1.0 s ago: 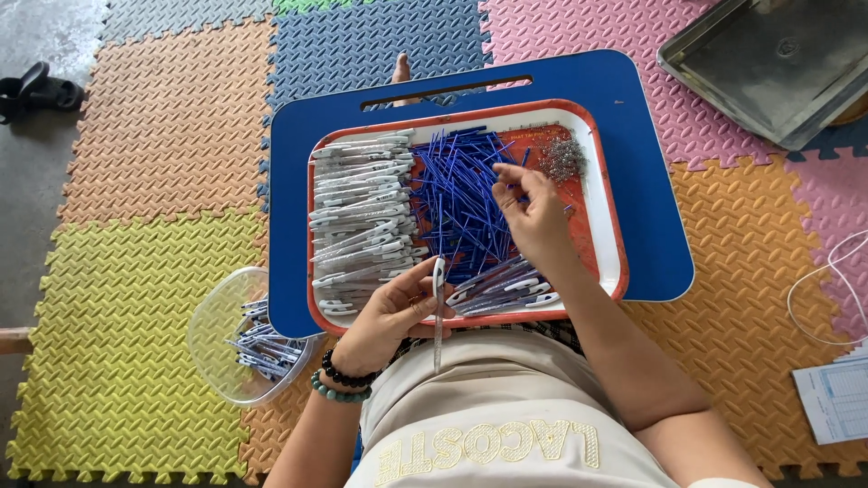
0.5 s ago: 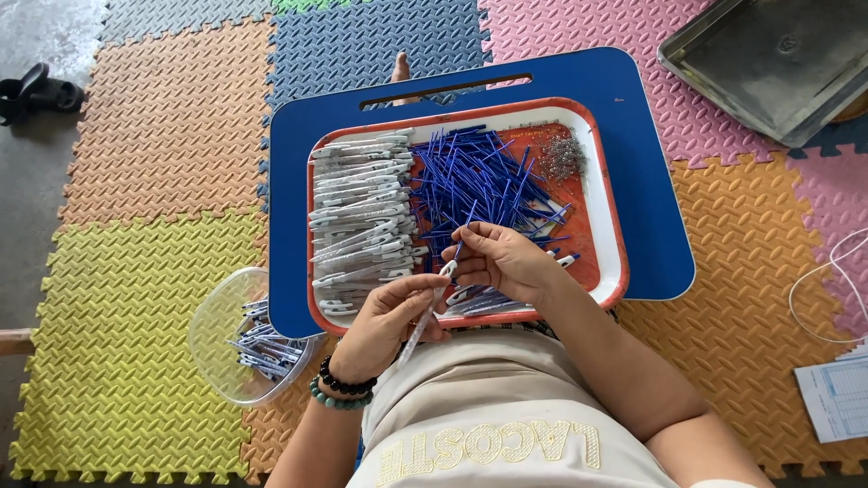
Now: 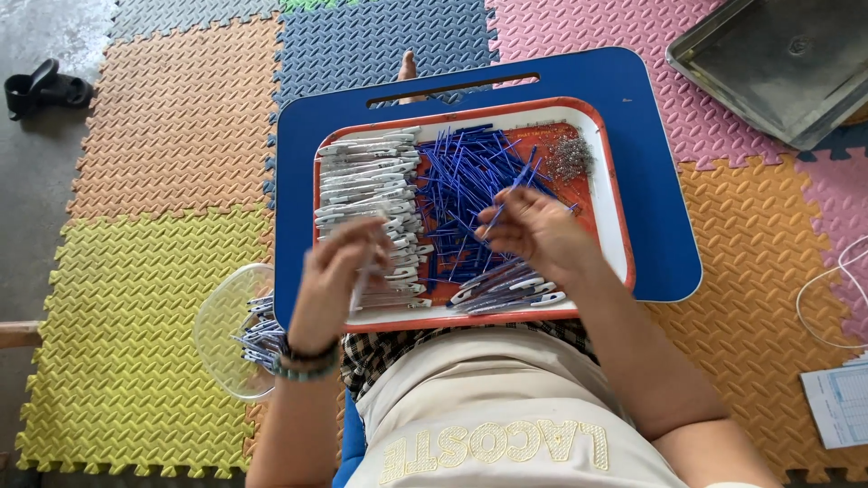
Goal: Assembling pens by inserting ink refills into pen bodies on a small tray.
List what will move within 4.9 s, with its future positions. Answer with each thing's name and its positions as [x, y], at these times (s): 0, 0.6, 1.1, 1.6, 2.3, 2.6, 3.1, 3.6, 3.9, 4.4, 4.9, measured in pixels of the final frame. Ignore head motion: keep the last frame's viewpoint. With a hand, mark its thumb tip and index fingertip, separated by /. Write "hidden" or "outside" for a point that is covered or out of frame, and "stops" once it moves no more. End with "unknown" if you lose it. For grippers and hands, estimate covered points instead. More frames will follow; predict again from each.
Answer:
blue ink refill: [510, 194] [600, 120] [615, 144] [614, 163] [527, 246] [533, 268] [527, 282] [529, 279] [517, 299] hidden hidden
clear pen body with white clip: hidden hidden hidden hidden [467, 277] [469, 281] [471, 281] [466, 282] [466, 278] [448, 283] [450, 294]
left hand: [366, 238]/[384, 225] [342, 159]/[341, 160] [388, 172]/[388, 169] [496, 273]/[505, 268] [459, 275]/[467, 249] [460, 278]/[468, 253] [458, 282]/[461, 254] [461, 282]/[462, 252] [456, 280]/[453, 252] [442, 278]/[446, 251] [446, 292]/[453, 265]
right hand: [513, 190]/[504, 196] [595, 121]/[589, 126] [609, 148]/[600, 151] [605, 169]/[599, 175] [483, 264]/[496, 250] [475, 277]/[492, 270] [476, 274]/[488, 276] [477, 275]/[490, 278] [471, 278]/[479, 281] [461, 226]/[474, 190] [472, 212]/[467, 219]

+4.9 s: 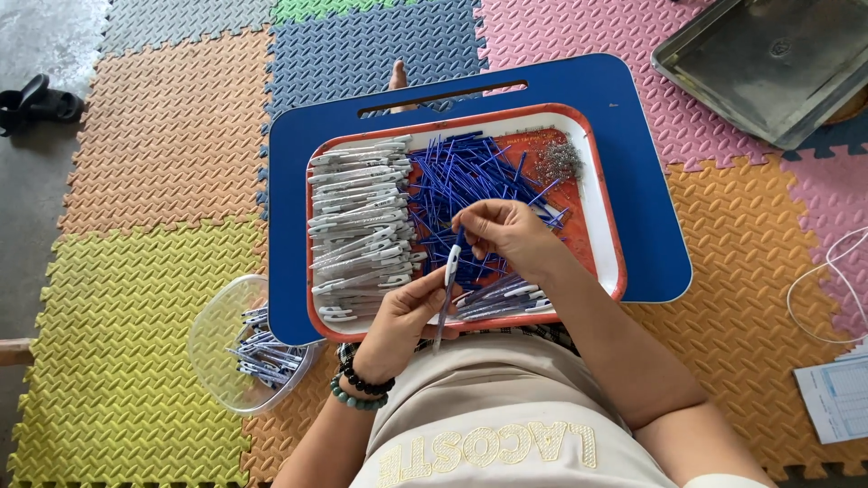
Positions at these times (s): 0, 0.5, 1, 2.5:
clear pen body with white clip: [445, 296] [436, 310] [430, 307] hidden
blue ink refill: hidden hidden [452, 247] [633, 127]
left hand: [441, 294]/[448, 267] [431, 305]/[437, 269] [424, 299]/[431, 269] [449, 257]/[451, 248]
right hand: [465, 214]/[461, 221] [498, 160]/[496, 173] [456, 224]/[451, 235] [621, 122]/[613, 129]

